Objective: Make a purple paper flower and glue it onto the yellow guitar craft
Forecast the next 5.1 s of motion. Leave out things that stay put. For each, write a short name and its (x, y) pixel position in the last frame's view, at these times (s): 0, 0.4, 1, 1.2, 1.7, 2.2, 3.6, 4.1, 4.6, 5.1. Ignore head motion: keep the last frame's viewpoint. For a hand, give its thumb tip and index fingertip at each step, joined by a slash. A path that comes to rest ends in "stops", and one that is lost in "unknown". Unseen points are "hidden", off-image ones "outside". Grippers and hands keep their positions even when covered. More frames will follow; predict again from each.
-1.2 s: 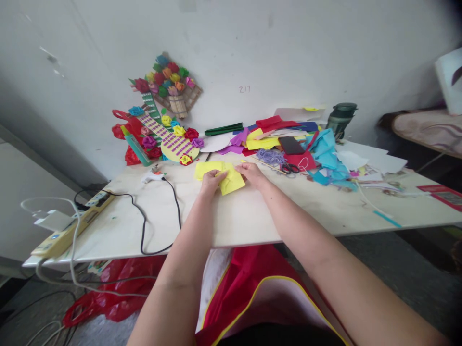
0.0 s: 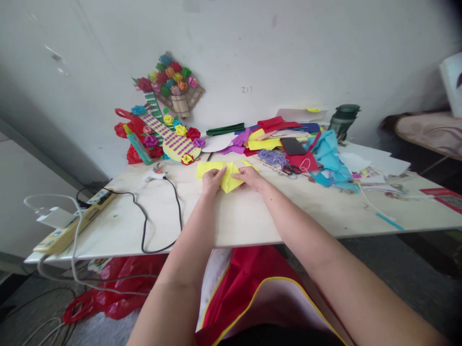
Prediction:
left hand: (225, 168)/(219, 178) (225, 167)/(220, 178) (222, 166)/(224, 174) (220, 165)/(225, 173) (229, 173)/(228, 176) (227, 174)/(228, 171) (221, 171)/(225, 171) (227, 173)/(225, 176) (229, 175)/(228, 173) (229, 175)/(227, 171)

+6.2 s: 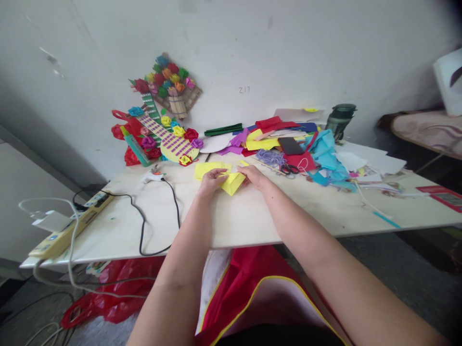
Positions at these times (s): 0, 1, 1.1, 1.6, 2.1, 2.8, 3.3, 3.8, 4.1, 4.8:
left hand: (229, 177)/(227, 171) (227, 174)/(225, 170) (227, 174)/(225, 170) (227, 176)/(227, 173) (229, 176)/(227, 174) (227, 171)/(227, 178) stops
right hand: (236, 166)/(236, 175) (236, 172)/(232, 169) (236, 173)/(232, 170) (238, 172)/(233, 172) (234, 171)/(234, 171) (233, 173)/(231, 172) (233, 170)/(231, 172) (232, 173)/(233, 173) stops

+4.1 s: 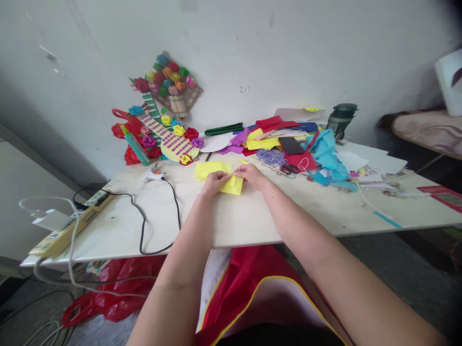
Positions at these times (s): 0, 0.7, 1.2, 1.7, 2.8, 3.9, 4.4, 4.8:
small yellow crepe paper sheet: (232, 184) (234, 184) (233, 181) (230, 179) (231, 178) (229, 178) (225, 173) (224, 174)
left hand: (232, 176)/(228, 181) (233, 178)/(227, 181) (231, 175)/(223, 181) (221, 166)/(219, 177) (224, 169)/(221, 174) (228, 177)/(226, 176) (223, 172)/(221, 170) (223, 173)/(222, 169)
right hand: (233, 174)/(235, 174) (232, 176)/(234, 175) (232, 172)/(237, 174) (232, 170)/(235, 173) (232, 173)/(234, 174) (233, 177)/(231, 169) (238, 172)/(232, 161) (234, 176)/(224, 174)

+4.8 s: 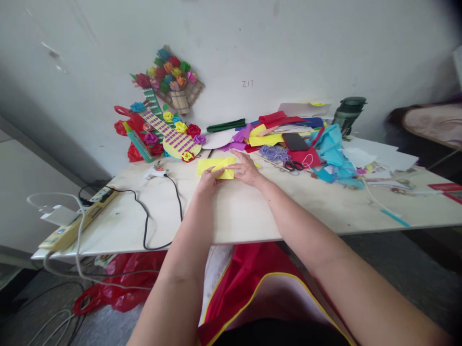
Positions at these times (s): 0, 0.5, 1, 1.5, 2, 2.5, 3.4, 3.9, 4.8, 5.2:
left hand: (225, 169)/(224, 166) (227, 169)/(228, 169) (227, 170)/(229, 170) (222, 164)/(228, 168) (231, 173)/(233, 173) (226, 165)/(228, 166) (228, 167)/(230, 168) (231, 169)/(230, 172) (225, 163)/(223, 171) (233, 172)/(230, 170)
right hand: (236, 173)/(226, 171) (227, 176)/(228, 176) (229, 174)/(233, 174) (229, 174)/(235, 175) (230, 174)/(235, 175) (239, 157)/(240, 163) (231, 167)/(236, 168) stops

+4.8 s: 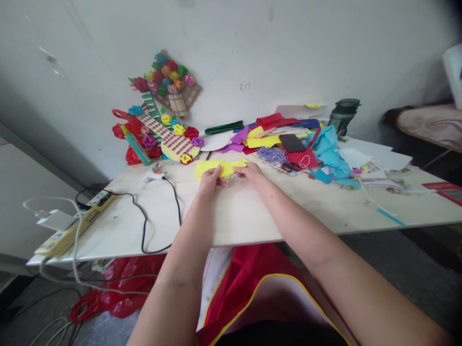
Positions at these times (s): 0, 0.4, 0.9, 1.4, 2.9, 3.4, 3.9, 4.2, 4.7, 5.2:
left hand: (223, 165)/(222, 173) (231, 174)/(228, 172) (223, 166)/(222, 171) (228, 173)/(222, 165) stops
right hand: (231, 169)/(236, 168) (230, 171)/(234, 169) (230, 170)/(235, 168) (232, 168)/(235, 167) (232, 172)/(234, 169) (231, 174)/(234, 173) (229, 178)/(231, 175) (229, 178)/(231, 176) (232, 169)/(235, 173) (233, 166)/(235, 171)

